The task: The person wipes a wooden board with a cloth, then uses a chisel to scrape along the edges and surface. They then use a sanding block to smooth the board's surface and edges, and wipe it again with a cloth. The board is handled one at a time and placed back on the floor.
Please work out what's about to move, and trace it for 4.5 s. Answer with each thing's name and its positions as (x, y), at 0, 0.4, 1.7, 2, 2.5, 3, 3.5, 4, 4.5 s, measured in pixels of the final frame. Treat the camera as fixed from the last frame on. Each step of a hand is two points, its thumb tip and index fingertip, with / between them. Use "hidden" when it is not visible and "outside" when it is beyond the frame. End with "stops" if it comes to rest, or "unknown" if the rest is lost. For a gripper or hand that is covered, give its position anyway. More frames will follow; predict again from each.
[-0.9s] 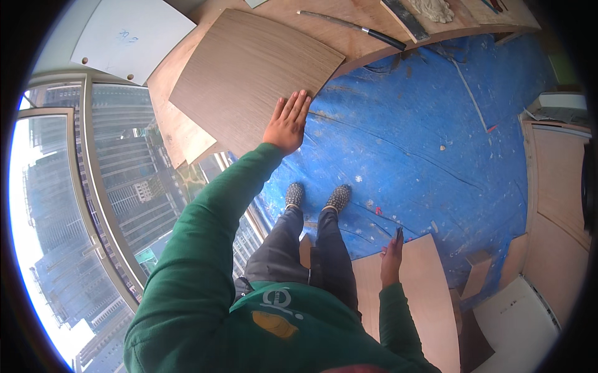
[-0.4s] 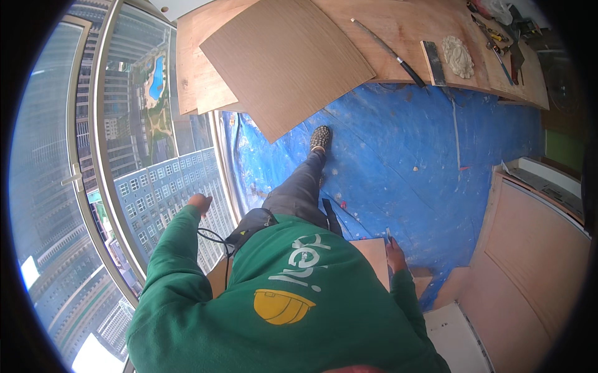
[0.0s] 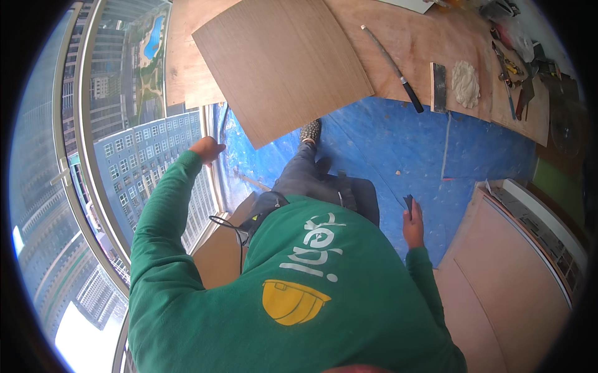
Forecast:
brown wood-grain board: (280, 67) (280, 67) (280, 67) (284, 51) (293, 54) (288, 48) (302, 35) (276, 58) (301, 68)
long metal file with black handle: (394, 67) (394, 67) (394, 67) (394, 67) (394, 67) (394, 67) (394, 67) (392, 73) (425, 71)
dark folded sandpaper: (408, 205) (456, 132) (454, 62) stops
left hand: (225, 145)/(214, 159) (287, 130)/(284, 134) (366, 50)/(366, 41) (258, 119)/(263, 128) (248, 92)/(257, 103) (250, 82)/(262, 85) (274, 47)/(276, 43) (270, 95)/(262, 87) (321, 113)/(313, 102)
right hand: (406, 211)/(416, 198) (451, 138)/(460, 123) (412, 116)/(416, 117) (447, 134)/(449, 132) (445, 148)/(444, 132) (437, 148)/(438, 139) (427, 124)/(428, 117) (397, 92)/(404, 83) (432, 92)/(434, 91)

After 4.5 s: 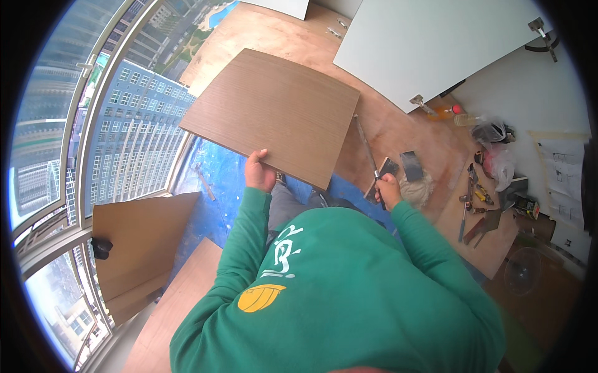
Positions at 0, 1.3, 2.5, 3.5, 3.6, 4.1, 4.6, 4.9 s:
brown wood-grain board: (276, 112) (288, 115) stops
long metal file with black handle: (371, 160) (394, 171) (367, 191) (335, 235) (336, 236) (333, 209) (334, 198) (341, 212)
left hand: (263, 151)/(266, 141) (237, 188)/(240, 196) (237, 156)/(224, 140) (263, 67)/(254, 52) (264, 72)/(253, 57) (242, 139)/(231, 118) (218, 176)/(221, 152) (205, 153)/(198, 160)
right hand: (376, 183)/(378, 183) (388, 182)/(390, 188) (369, 224)/(373, 214) (332, 272)/(339, 264) (333, 272)/(339, 264) (340, 245)/(347, 236) (340, 232)/(344, 232) (340, 238)/(340, 246)

